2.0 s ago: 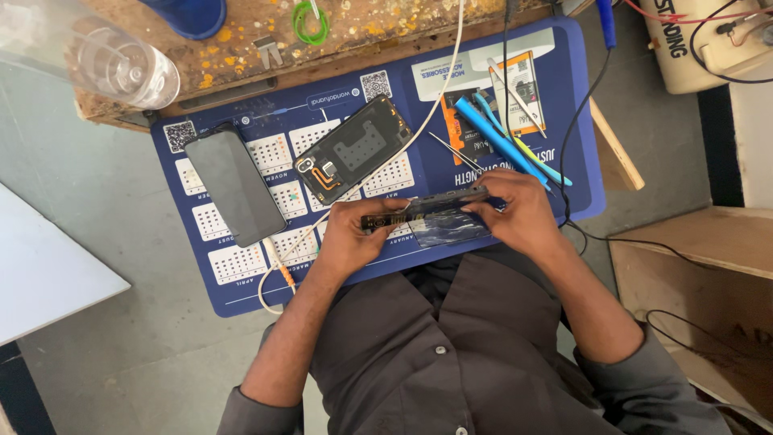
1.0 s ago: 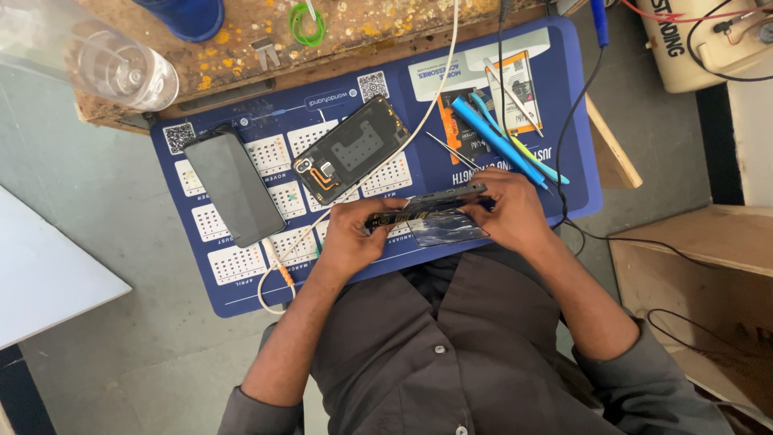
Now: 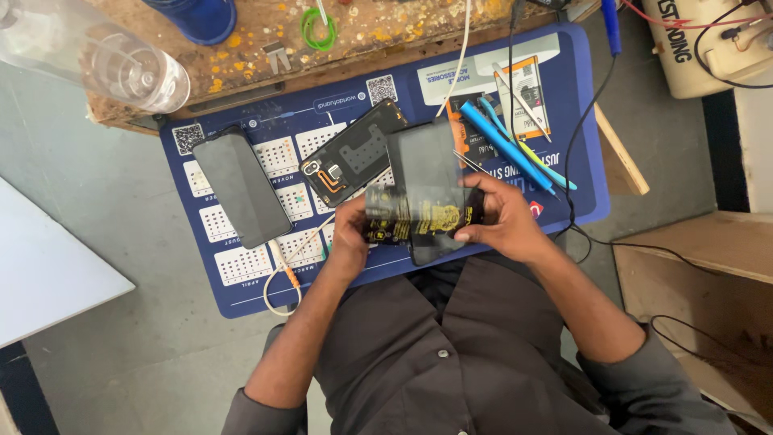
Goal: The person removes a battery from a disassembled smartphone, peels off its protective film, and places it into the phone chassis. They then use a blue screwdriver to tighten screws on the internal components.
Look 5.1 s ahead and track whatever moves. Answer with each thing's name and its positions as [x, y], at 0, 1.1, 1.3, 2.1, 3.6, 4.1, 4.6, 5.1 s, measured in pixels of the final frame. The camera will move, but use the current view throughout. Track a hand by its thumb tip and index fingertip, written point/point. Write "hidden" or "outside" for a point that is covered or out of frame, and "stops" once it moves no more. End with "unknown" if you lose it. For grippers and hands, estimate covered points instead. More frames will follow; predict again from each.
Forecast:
opened smartphone chassis with white battery: [429, 191] [376, 219] [376, 220] [363, 215] [361, 216] [364, 219] [366, 225] [362, 211]
clear protective film with yellow print: [420, 215] [379, 242] [380, 241] [371, 217] [366, 218] [356, 225] [394, 220] [598, 172]
left hand: [350, 225]/[399, 199] [317, 200]/[397, 173] [315, 197]/[395, 171] [294, 203]/[365, 164] [295, 219]/[357, 168] [296, 212]/[363, 167] [308, 211]/[355, 173] [308, 199]/[375, 162]
right hand: [458, 236]/[457, 187] [431, 247]/[421, 208] [431, 248]/[422, 208] [416, 262]/[412, 207] [406, 269]/[408, 210] [414, 271]/[406, 213] [447, 254]/[444, 219] [731, 205]/[746, 179]

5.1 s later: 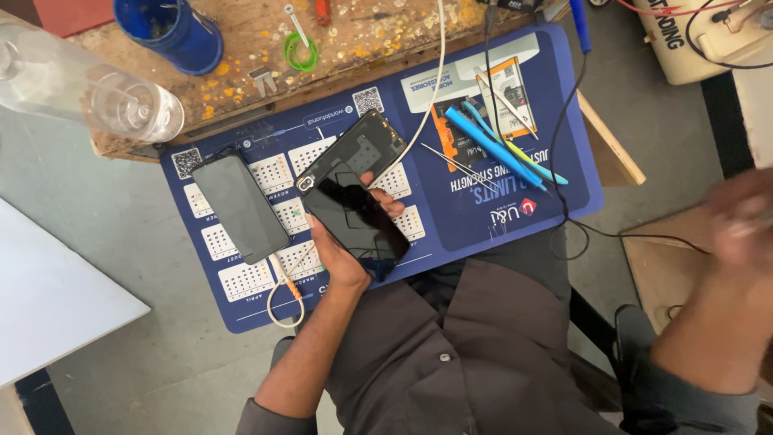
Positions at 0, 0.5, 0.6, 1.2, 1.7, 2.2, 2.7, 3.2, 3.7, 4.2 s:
opened smartphone chassis with white battery: [356, 224] [356, 220] [359, 220] [361, 221] [369, 226] [414, 249] [412, 223] [331, 192] [287, 174] [241, 222]
clear protective film with yellow print: [591, 171] [755, 122] [758, 117] [447, 152] hidden hidden hidden hidden hidden hidden
left hand: [302, 216]/[367, 175] [306, 209]/[372, 172] [306, 204]/[375, 171] [309, 201]/[382, 173] [319, 198]/[396, 180] [418, 260]/[419, 232] [367, 257]/[379, 172] [309, 210]/[276, 171] [272, 209]/[220, 172] [232, 270]/[179, 238]
right hand: [728, 197]/[741, 170] [755, 141]/[746, 138] outside/[756, 124] [501, 171]/[496, 137] [448, 179]/[454, 101] [430, 268]/[419, 233] [453, 238]/[461, 231] [451, 222]/[480, 154] [406, 282]/[403, 228] [595, 254]/[593, 251]

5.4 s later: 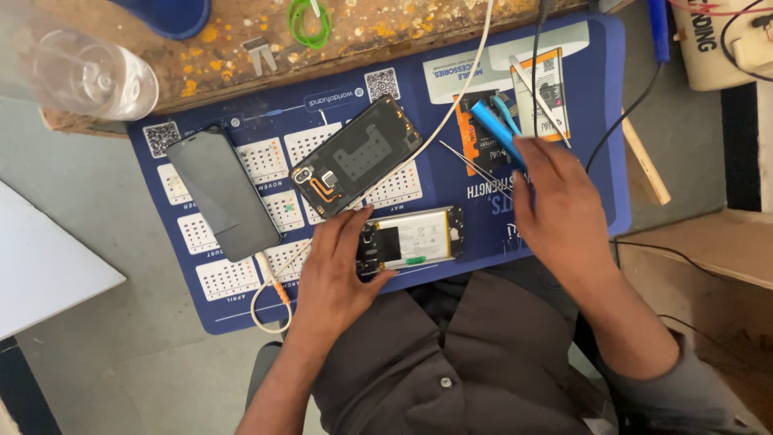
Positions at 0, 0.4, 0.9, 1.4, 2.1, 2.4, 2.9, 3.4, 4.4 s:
opened smartphone chassis with white battery: [409, 239] [420, 231] [440, 222] [428, 220] [423, 226] [421, 228] [418, 230] [413, 235] [413, 235]
blue screwdriver: [507, 138] [484, 138] [503, 230] [447, 205] [413, 222] [393, 242] [377, 253] [390, 249] [384, 261]
black phone back cover: [356, 156] [356, 156] [356, 156] [359, 145] stops
left hand: [391, 276]/[369, 210] [404, 274]/[381, 210] [405, 262]/[394, 193] [371, 220]/[344, 173] [389, 244]/[373, 208] [389, 243]/[371, 205] [389, 242]/[371, 203] [258, 192]/[157, 168] [361, 206]/[340, 175]
right hand: [518, 175]/[520, 137] [492, 151]/[500, 118] [532, 206]/[694, 174] [481, 184]/[558, 152] [456, 199]/[516, 165] [439, 220]/[487, 186] [423, 224]/[464, 200] [433, 220]/[477, 200] [426, 230]/[473, 212]

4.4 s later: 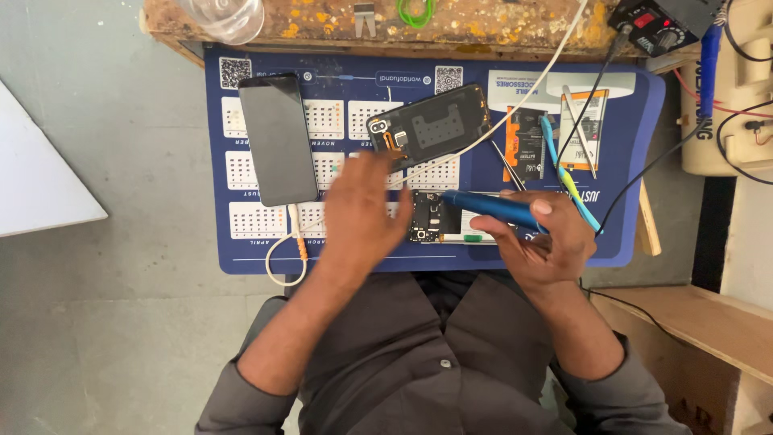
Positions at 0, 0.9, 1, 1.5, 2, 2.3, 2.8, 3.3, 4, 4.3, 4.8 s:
blue screwdriver: [495, 208] [508, 206] [511, 207] [518, 200] [510, 199] [505, 200] [500, 203] [477, 229] [491, 212] stops
left hand: [405, 189]/[396, 154] [443, 207]/[441, 197] [443, 207]/[442, 199] [426, 194]/[415, 189] [426, 194]/[418, 188] [425, 194]/[418, 188] [426, 193]/[418, 187] [427, 160]/[420, 154] [414, 208]/[416, 192] [420, 220]/[425, 202] [426, 227]/[430, 208]
right hand: [471, 219]/[542, 201] [490, 220]/[568, 196] [496, 223]/[574, 198] [507, 210]/[582, 175] [497, 210]/[564, 168] [493, 211]/[556, 170] [485, 216]/[551, 177] [460, 236]/[502, 224] [483, 215]/[530, 191] [489, 212]/[540, 184] [483, 217]/[531, 189]

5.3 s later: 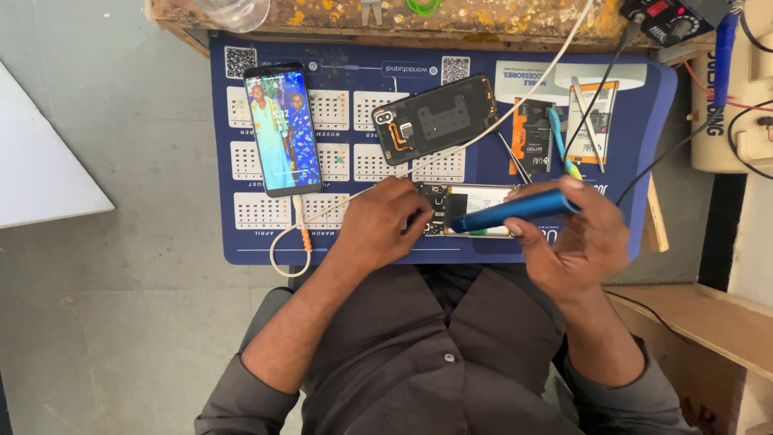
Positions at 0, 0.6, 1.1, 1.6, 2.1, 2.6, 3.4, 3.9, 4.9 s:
opened smartphone chassis with white battery: [472, 209] [464, 208] [468, 215] [468, 215] [466, 209] [463, 212] [463, 227] stops
blue screwdriver: [512, 211] [486, 214] [459, 263] [464, 240] [484, 209] [489, 233] [482, 227] [475, 232] [452, 250]
left hand: [427, 216]/[421, 212] [424, 214]/[417, 207] [430, 174]/[426, 170] [430, 164]/[434, 146] [419, 214]/[433, 190] [435, 230]/[432, 217] [419, 192]/[409, 188] [421, 194]/[411, 190] [426, 147]/[422, 145]
right hand: [510, 218]/[565, 181] [483, 220]/[523, 181] [440, 277]/[450, 278] [448, 250]/[477, 233] [473, 211]/[515, 181] [481, 234]/[531, 206] [480, 230]/[532, 204] [472, 236]/[522, 213] [444, 249]/[482, 246]

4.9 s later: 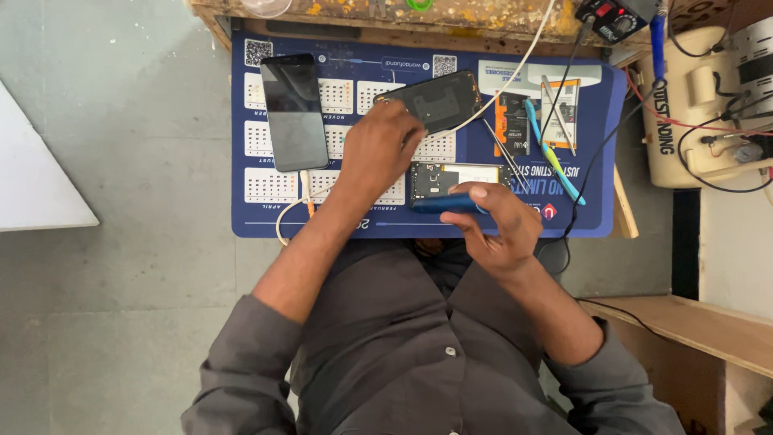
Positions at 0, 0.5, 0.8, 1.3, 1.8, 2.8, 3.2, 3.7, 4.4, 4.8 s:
blue screwdriver: [449, 203] [455, 190] [453, 186] [491, 165] [479, 159] [465, 163] [444, 174] [439, 162] [448, 158] [445, 163]
left hand: [420, 136]/[416, 134] [411, 132]/[417, 131] [392, 206]/[406, 195] [407, 203]/[403, 198] [393, 178]/[387, 174] [395, 174]/[389, 173] [408, 145]/[402, 145] [429, 129]/[424, 124] [397, 189]/[402, 181] [399, 200]/[408, 185]
right hand: [441, 211]/[477, 188] [446, 199]/[484, 166] [444, 192]/[478, 156] [491, 169]/[548, 129] [479, 161]/[527, 117] [465, 164]/[504, 122] [441, 180]/[472, 150] [426, 171]/[449, 125] [438, 165]/[469, 119] [437, 168]/[464, 125]

